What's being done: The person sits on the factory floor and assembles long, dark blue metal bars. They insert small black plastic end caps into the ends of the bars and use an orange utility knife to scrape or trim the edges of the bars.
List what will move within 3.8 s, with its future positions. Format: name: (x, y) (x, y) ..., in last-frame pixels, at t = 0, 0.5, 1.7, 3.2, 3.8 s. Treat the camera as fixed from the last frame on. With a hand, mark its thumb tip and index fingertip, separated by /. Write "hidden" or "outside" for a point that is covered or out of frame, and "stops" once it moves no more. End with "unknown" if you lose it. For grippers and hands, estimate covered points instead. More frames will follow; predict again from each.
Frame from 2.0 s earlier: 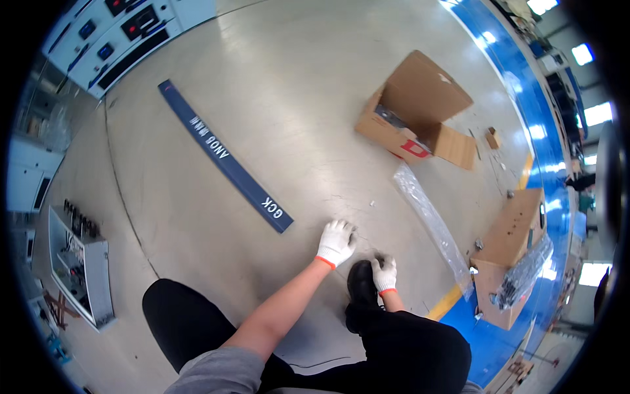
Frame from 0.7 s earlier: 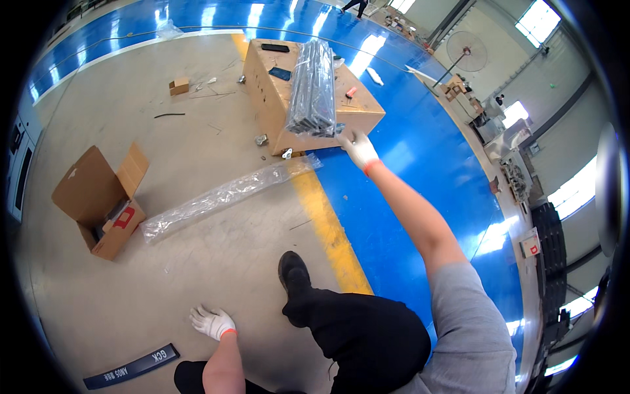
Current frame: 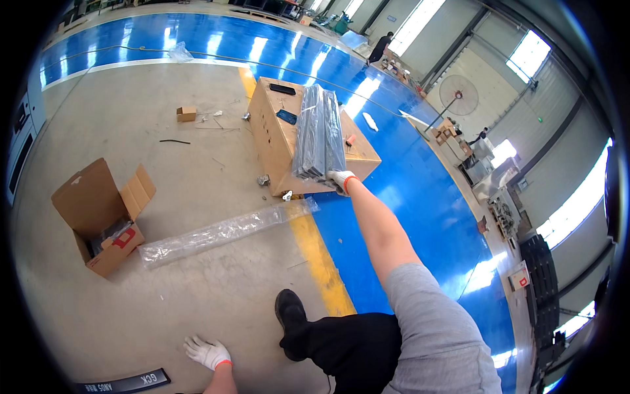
dark blue metal bar labeled AN02: (333, 133) (331, 170) (166, 302) (176, 342) (195, 337)
clear plastic sleeve: (333, 133) (331, 170) (158, 304) (172, 349) (194, 340)
right hand: (326, 174)/(331, 180) (351, 243)/(343, 244) (242, 244)/(233, 225) (229, 243)/(216, 232) (221, 233)/(219, 233)

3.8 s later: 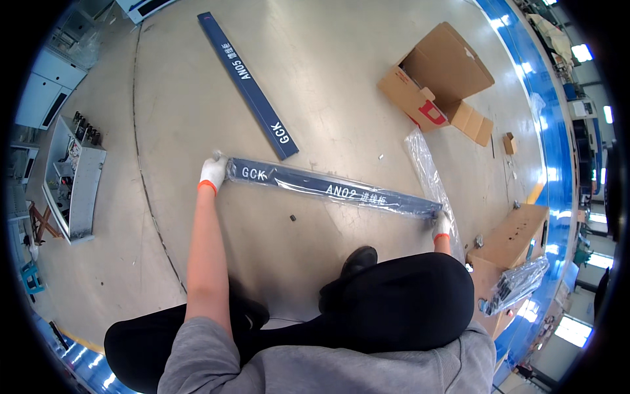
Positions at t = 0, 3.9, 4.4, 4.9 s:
dark blue metal bar labeled AN02: (337, 189) (316, 103) (273, 100) (254, 143)
clear plastic sleeve: (333, 188) (437, 66) (468, 107) (486, 139)
left hand: (224, 154)/(225, 163) (274, 122)/(250, 105) (233, 117)/(217, 110) (210, 149)/(204, 136)

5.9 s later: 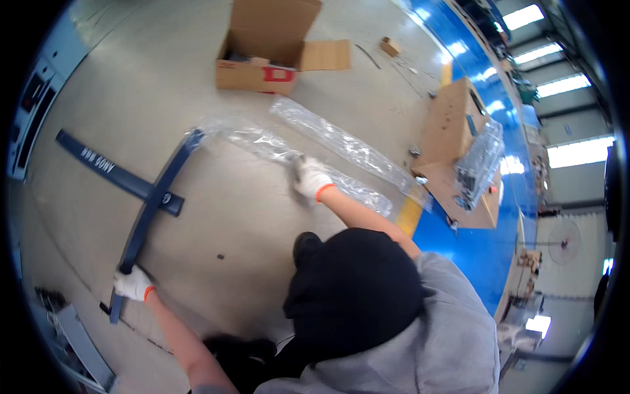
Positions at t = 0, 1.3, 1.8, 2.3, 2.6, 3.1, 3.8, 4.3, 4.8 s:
dark blue metal bar labeled AN02: (153, 205) (179, 204) (189, 225) (186, 235) (174, 251) (217, 213) (223, 211) (250, 171) (244, 178)
clear plastic sleeve: (295, 161) (392, 175) (295, 214) stops
black plastic end cap: hidden hidden (123, 301) (123, 301) (123, 301) (132, 307) (135, 264) (79, 208) (84, 219)
left hand: (129, 267)/(118, 266) (148, 256)/(138, 253) (216, 217)/(205, 205) (217, 232)/(203, 217) (151, 256)/(149, 254) (149, 301)/(144, 299) (145, 258)/(139, 257) (98, 170)/(109, 155) (108, 187)/(121, 182)
right hand: (296, 180)/(298, 160) (367, 168)/(367, 152) (341, 295)/(314, 297) (357, 252)/(335, 254) (274, 205)/(250, 208) (234, 221)/(206, 208) (253, 212)/(245, 190) (299, 198)/(299, 172) (299, 193)/(299, 169)

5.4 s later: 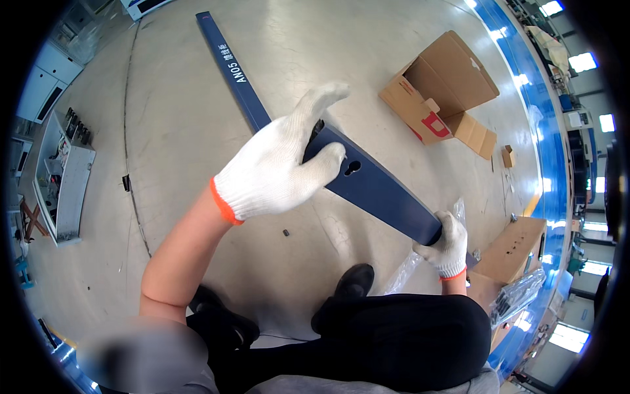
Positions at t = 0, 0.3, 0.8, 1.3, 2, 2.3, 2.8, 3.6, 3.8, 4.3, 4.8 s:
dark blue metal bar labeled AN02: (394, 202) (394, 212) (417, 226) (421, 246) (415, 215) (405, 205) (395, 207) (407, 219) (407, 223) (376, 205) (335, 233)
black plastic end cap: (317, 130) (329, 155) (395, 191) (378, 242) (289, 86) (286, 95) (309, 140) (360, 188) (359, 202) (303, 115) (307, 165)
left hand: (332, 155)/(339, 88) (325, 188)/(345, 112) (355, 238)/(406, 132) (370, 271)/(427, 208) (322, 142)/(326, 54) (264, 66)/(316, 58) (295, 102)/(338, 74) (369, 216)/(409, 151) (359, 228)/(416, 159) (312, 118)/(319, 80) (303, 147)/(314, 155)
right hand: (422, 241)/(435, 219) (424, 243)/(436, 221) (425, 245)/(437, 228) (420, 251)/(434, 234) (426, 238)/(443, 221) (422, 235)/(439, 218) (419, 236)/(434, 219) (417, 237)/(435, 221) (418, 237)/(435, 222) (407, 231)/(419, 211) (320, 241)/(320, 220)

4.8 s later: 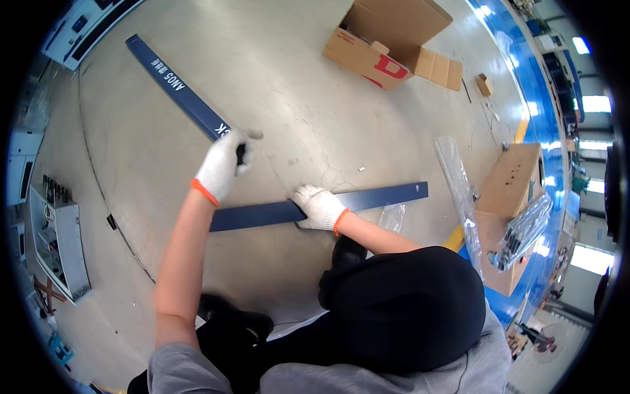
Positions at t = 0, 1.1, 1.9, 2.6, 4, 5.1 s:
dark blue metal bar labeled AN02: (315, 207) (320, 205) (300, 196) (308, 210) (329, 205) (342, 206)
black plastic end cap: (241, 153) (438, 194) (378, 165) (375, 163) (365, 182) (361, 199)
left hand: (244, 134)/(260, 137) (319, 218)/(321, 197) (316, 199)/(314, 158) (320, 228)/(316, 184) (346, 208)/(353, 147) (365, 214)/(371, 165)
right hand: (301, 219)/(295, 198) (436, 188)/(432, 192) (393, 157)/(369, 155) (382, 168)/(367, 162) (376, 179)/(358, 153) (368, 177)/(330, 180)

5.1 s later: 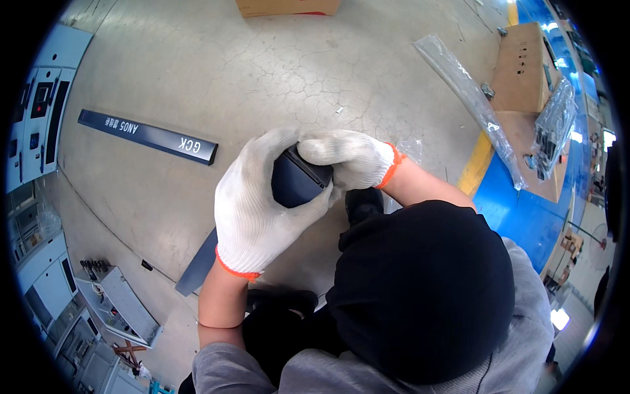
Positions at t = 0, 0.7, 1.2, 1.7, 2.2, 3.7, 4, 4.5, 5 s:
dark blue metal bar labeled AN02: (276, 192) (253, 198) (248, 212) (251, 210) (237, 220) (274, 190) (274, 184) (177, 189) (139, 242)
black plastic end cap: (310, 165) (302, 149) (302, 142) (308, 134) (271, 115) (373, 78) (387, 79) (312, 117) (230, 169)
left hand: (319, 184)/(287, 129) (315, 175)/(281, 121) (258, 224)/(239, 199) (261, 223)/(242, 206) (246, 251)/(256, 235) (255, 231)/(250, 212) (248, 222)/(232, 190) (119, 228)/(109, 188) (87, 297)/(70, 241)
right hand: (299, 141)/(272, 156) (289, 161)/(292, 148) (299, 154)/(299, 149) (301, 163)/(296, 136) (285, 126)/(256, 104) (362, 73)/(369, 81) (381, 72)/(386, 80) (302, 103)/(304, 107) (231, 179)/(225, 161)

